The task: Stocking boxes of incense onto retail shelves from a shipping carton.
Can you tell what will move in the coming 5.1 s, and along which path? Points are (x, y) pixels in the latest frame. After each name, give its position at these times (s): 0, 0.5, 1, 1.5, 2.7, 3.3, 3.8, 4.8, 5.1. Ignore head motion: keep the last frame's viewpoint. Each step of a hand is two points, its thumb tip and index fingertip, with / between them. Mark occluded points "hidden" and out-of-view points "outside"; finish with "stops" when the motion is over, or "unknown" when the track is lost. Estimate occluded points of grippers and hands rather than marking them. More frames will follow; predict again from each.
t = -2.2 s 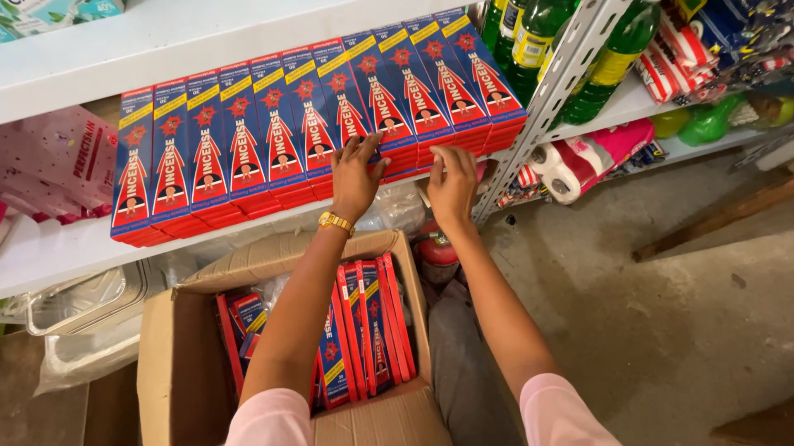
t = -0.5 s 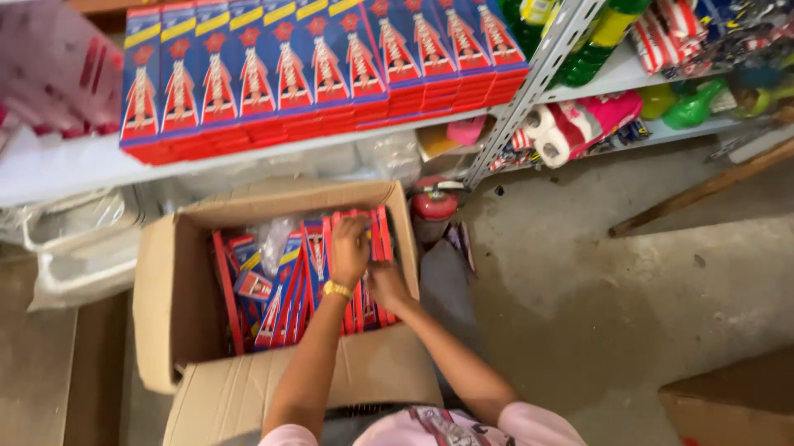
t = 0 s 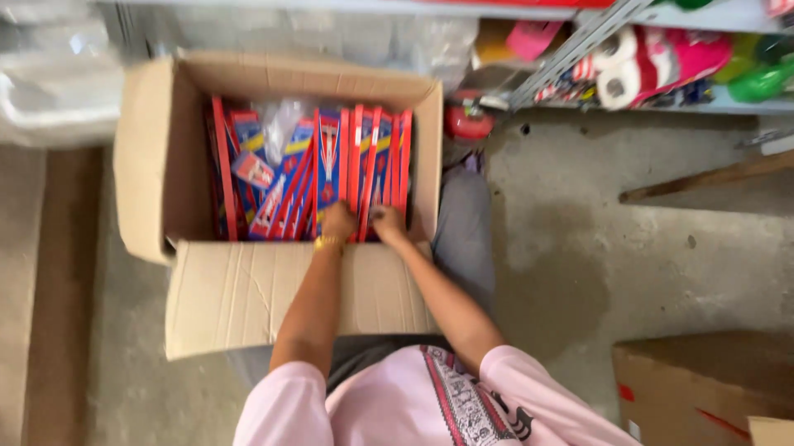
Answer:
blue and red incense box: hidden (368, 157) (366, 158) (364, 172) (368, 159) (368, 169) (380, 169) (346, 169) (340, 183)
left hand: (350, 214)/(348, 211) (361, 219)/(356, 218) (371, 196)/(367, 194) (367, 210)/(346, 203) (352, 218)/(350, 216) (360, 182)/(350, 189) (379, 199)/(378, 207) (364, 195)/(364, 185) (345, 183)/(354, 175)
right hand: (373, 217)/(369, 211) (370, 215)/(366, 213) (385, 201)/(392, 194) (368, 210)/(372, 204) (370, 221)/(368, 217) (385, 194)/(380, 195) (398, 205)/(395, 192) (385, 215)/(378, 199) (387, 214)/(377, 203)

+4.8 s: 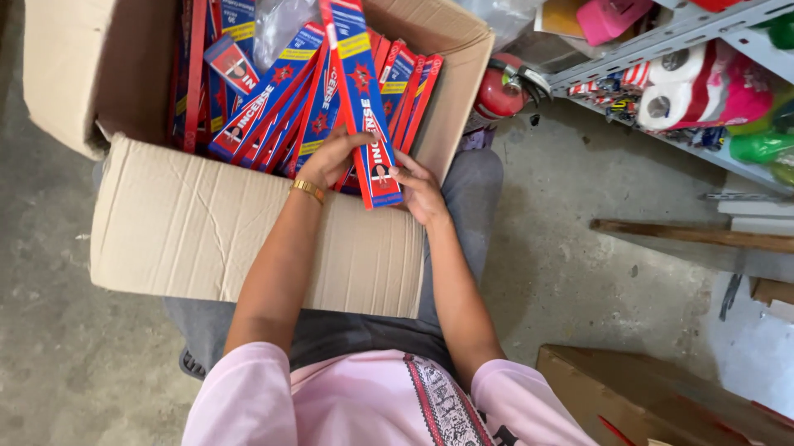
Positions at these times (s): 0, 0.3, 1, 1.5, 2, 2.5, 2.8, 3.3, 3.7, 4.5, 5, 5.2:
blue and red incense box: (362, 102) (350, 116) (356, 129) (357, 132) (352, 105) (394, 110) (384, 108) (380, 122) (389, 99) outside outside outside
left hand: (377, 138)/(378, 127) (363, 117)/(371, 111) (327, 102)/(372, 115) (324, 102)/(368, 109) (359, 113)/(375, 125) (382, 142)/(382, 133) (380, 141)/(376, 147) (385, 180)/(358, 174) (380, 203)/(380, 164) (423, 114)/(411, 29) outside outside
right hand: (394, 168)/(387, 149) (397, 168)/(385, 152) (392, 178)/(377, 171) (386, 181)/(372, 178) (392, 171)/(379, 166) (410, 149)/(395, 144) (396, 154)/(386, 139) unknown

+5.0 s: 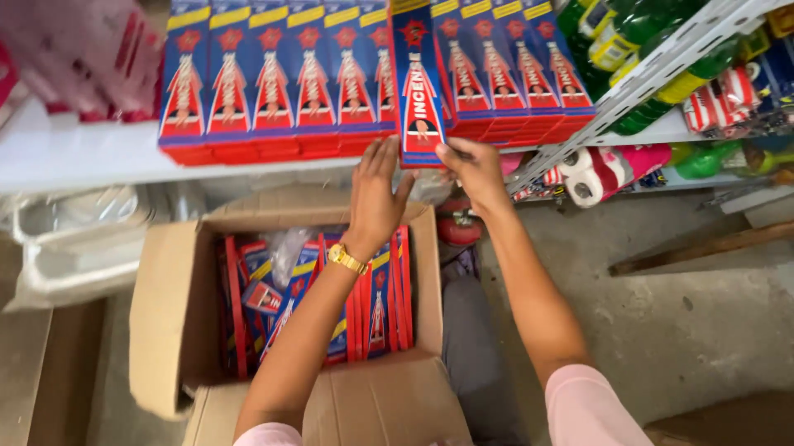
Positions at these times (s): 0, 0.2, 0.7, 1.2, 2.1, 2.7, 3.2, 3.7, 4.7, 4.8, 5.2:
blue and red incense box: (418, 77) (416, 64) (415, 63) (398, 66) stops
blue and red incense box: hidden hidden hidden hidden hidden (386, 281) (384, 287) (385, 279) (372, 313) (366, 321) (333, 304)
left hand: (415, 175)/(397, 137) (417, 138)/(398, 109) (416, 125)/(402, 102) (416, 141)/(420, 110) (416, 151)/(421, 109) (371, 294)/(376, 283) (370, 354)/(367, 353) (375, 340)/(368, 339) (376, 313)/(389, 321) (373, 310)/(384, 315) (315, 308)/(347, 307)
right hand: (438, 150)/(435, 144) (437, 117)/(436, 117) (438, 126)/(442, 113) (460, 132)/(456, 104) (456, 151)/(456, 122) (388, 289)/(382, 276) (390, 343)/(398, 344) (386, 334)/(404, 324) (377, 360)/(391, 343) (372, 372)/(383, 354) (383, 397)/(388, 374)

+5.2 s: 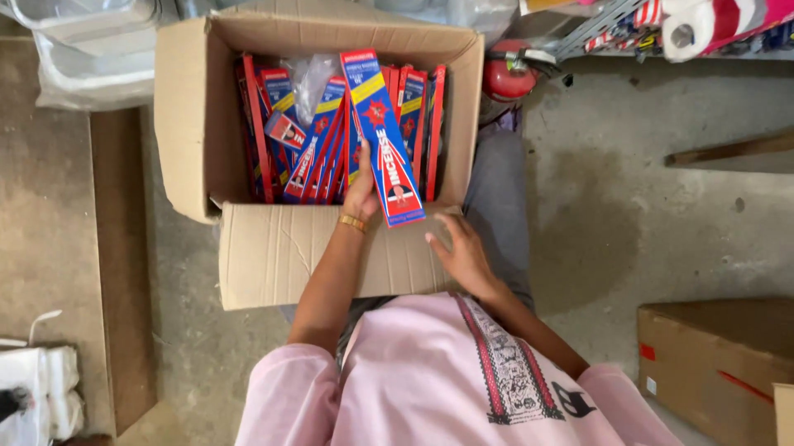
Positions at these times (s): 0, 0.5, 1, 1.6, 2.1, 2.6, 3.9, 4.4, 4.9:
blue and red incense box: (382, 139) (398, 137) (394, 41) outside outside outside outside stops
left hand: (364, 140)/(397, 145) (386, 145)/(401, 150) (388, 85)/(394, 62) outside outside outside outside outside outside
right hand: (429, 235)/(436, 214) (429, 223)/(424, 218) (443, 176)/(439, 159) outside outside outside outside outside outside

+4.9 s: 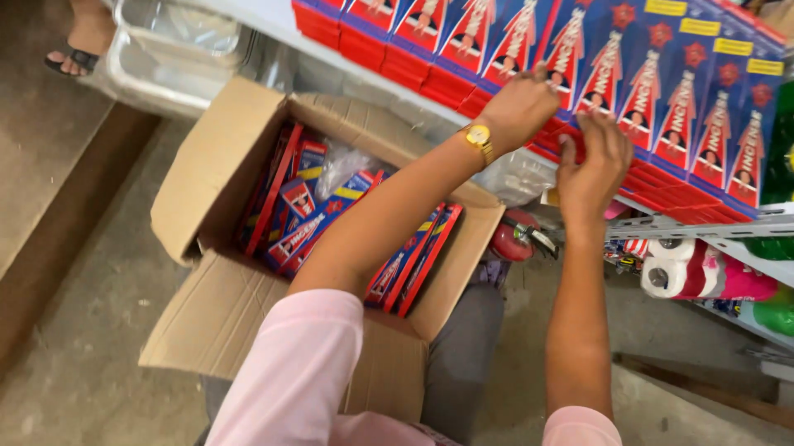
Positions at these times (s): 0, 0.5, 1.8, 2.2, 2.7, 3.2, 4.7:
blue and red incense box: (431, 258) (431, 258) (436, 242) (437, 245) (430, 250) (433, 241) (475, 142)
left hand: (541, 104)/(547, 89) (501, 137)/(516, 120) (397, 299)/(393, 298) (394, 298)/(390, 297) (402, 272)/(399, 277) (419, 248)/(419, 247) (429, 254)/(434, 237)
right hand: (568, 137)/(581, 116) (530, 175)/(542, 154) (401, 286)/(411, 294) (410, 277)/(417, 284) (427, 276)/(432, 282) (439, 296)/(434, 292) (446, 244)/(447, 228)

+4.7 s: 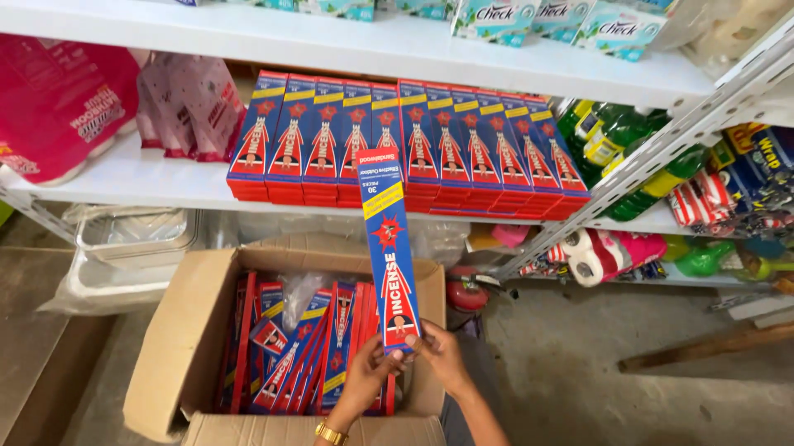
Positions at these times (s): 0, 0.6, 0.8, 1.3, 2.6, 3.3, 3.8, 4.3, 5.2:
blue and red incense box: (390, 248) (372, 186) (385, 160) (391, 141) (396, 144) (396, 144) hidden hidden hidden
left hand: (400, 353)/(398, 337) (376, 277)/(367, 252) (380, 235)/(368, 212) (380, 183)/(368, 170) (378, 197)/(384, 175) (378, 195)/(383, 187) unknown
right hand: (409, 337)/(405, 323) (393, 268)/(396, 244) (397, 225)/(401, 207) (393, 178)/(402, 169) (407, 204)/(400, 181) (409, 204)/(401, 183) (409, 208)/(402, 188) (405, 282)/(404, 271) (395, 385)/(402, 388)

